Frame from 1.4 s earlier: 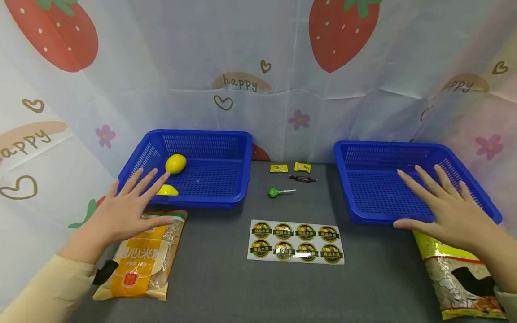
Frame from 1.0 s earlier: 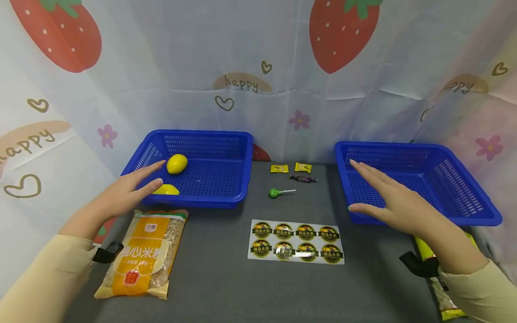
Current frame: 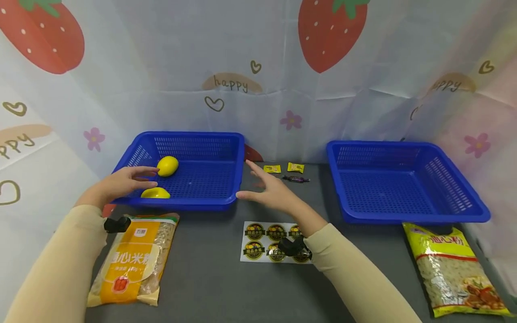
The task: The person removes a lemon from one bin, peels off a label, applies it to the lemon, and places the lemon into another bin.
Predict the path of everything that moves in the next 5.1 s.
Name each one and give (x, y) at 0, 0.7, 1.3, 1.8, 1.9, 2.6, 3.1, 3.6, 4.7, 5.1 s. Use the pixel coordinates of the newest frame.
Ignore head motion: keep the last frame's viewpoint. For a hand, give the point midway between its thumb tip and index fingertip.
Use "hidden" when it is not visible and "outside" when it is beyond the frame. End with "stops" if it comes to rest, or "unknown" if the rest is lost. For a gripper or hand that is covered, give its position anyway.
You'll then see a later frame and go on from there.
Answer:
yellow lemon: (156, 194) (157, 194) (157, 183) (161, 178) (165, 178) (201, 188) (229, 201) (254, 206) (286, 206) (288, 206)
left hand: (164, 176) (166, 191) (166, 178) (169, 171) (172, 170) (203, 181) (230, 192) (252, 200) (276, 200) (277, 200)
right hand: (241, 174) (231, 183) (232, 183) (231, 183) (231, 183) (237, 184) (239, 192) (256, 200) (284, 200) (286, 199)

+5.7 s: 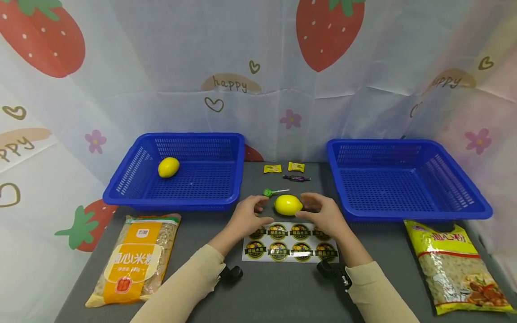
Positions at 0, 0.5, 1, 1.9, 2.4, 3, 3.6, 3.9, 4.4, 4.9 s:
round black and gold sticker: (257, 232) (257, 232) (258, 231) (262, 223) (263, 224) (264, 232) stops
left hand: (267, 205) (253, 218) (254, 222) (257, 214) (258, 216) (258, 225) stops
right hand: (293, 201) (290, 224) (293, 225) (296, 224) (297, 223) (295, 228) stops

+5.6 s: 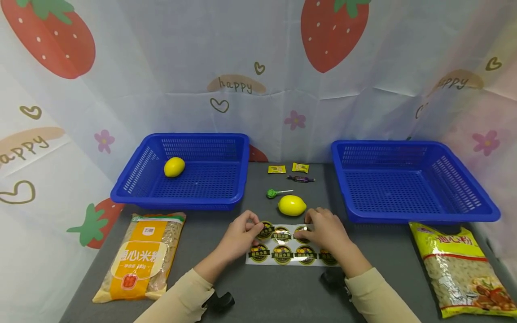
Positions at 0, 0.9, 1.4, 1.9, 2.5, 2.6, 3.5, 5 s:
yellow lemon: (292, 205) (290, 205) (290, 207) (286, 217) (284, 221) stops
round black and gold sticker: (264, 230) (262, 232) (264, 227) (270, 221) (271, 221) (271, 221) (275, 225) (283, 224)
left hand: (258, 220) (264, 225) (267, 221) (270, 214) (272, 213) (272, 213) (273, 217) (274, 218)
right hand: (295, 225) (280, 200) (280, 195) (281, 204) (280, 207) (280, 207) (280, 212) (283, 211)

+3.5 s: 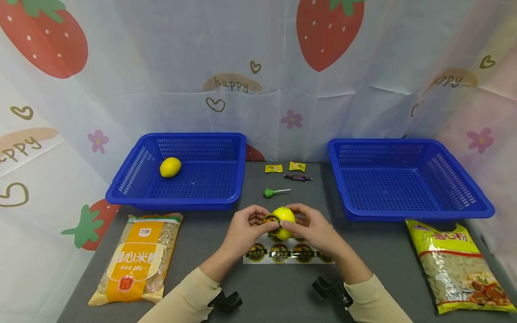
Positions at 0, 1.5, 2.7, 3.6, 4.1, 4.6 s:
round black and gold sticker: (272, 224) (280, 224) (285, 222) (279, 215) stops
right hand: (277, 212) (280, 211) (284, 208) (309, 194) (354, 178) (417, 169)

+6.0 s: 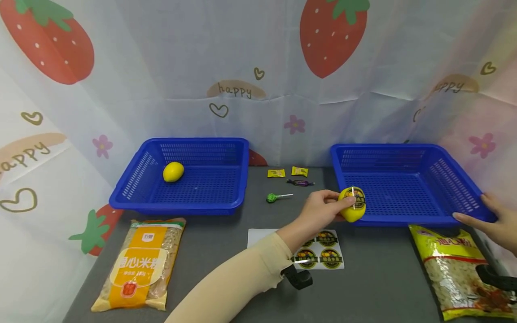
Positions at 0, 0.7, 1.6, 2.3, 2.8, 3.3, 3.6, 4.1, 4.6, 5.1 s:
yellow lemon: (351, 205) (415, 193) stops
round black and gold sticker: (356, 198) (410, 202) hidden hidden hidden hidden hidden hidden hidden hidden
left hand: (341, 196) (348, 190) (346, 195) (313, 197) (255, 177) (203, 152) (190, 149) (179, 143) (183, 154) (182, 168)
right hand: (457, 200) (456, 200) (447, 196) (390, 190) (347, 187) (303, 183) (276, 183) (248, 183) (233, 190) (233, 191)

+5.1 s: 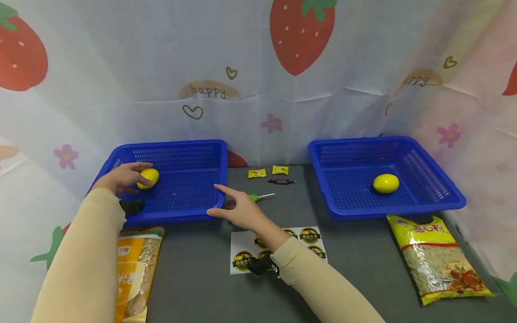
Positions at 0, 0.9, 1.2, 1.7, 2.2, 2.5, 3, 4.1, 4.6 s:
yellow lemon: (148, 179) (147, 166) (163, 161) (181, 165) (203, 180) (219, 184) (244, 192) (273, 209) (273, 209)
left hand: (158, 173) (157, 161) (166, 155) (184, 157) (200, 171) (212, 175) (235, 183) (264, 201) (263, 203)
right hand: (212, 194) (211, 195) (210, 195) (211, 195) (222, 187) (232, 182) (245, 187) (271, 203) (272, 203)

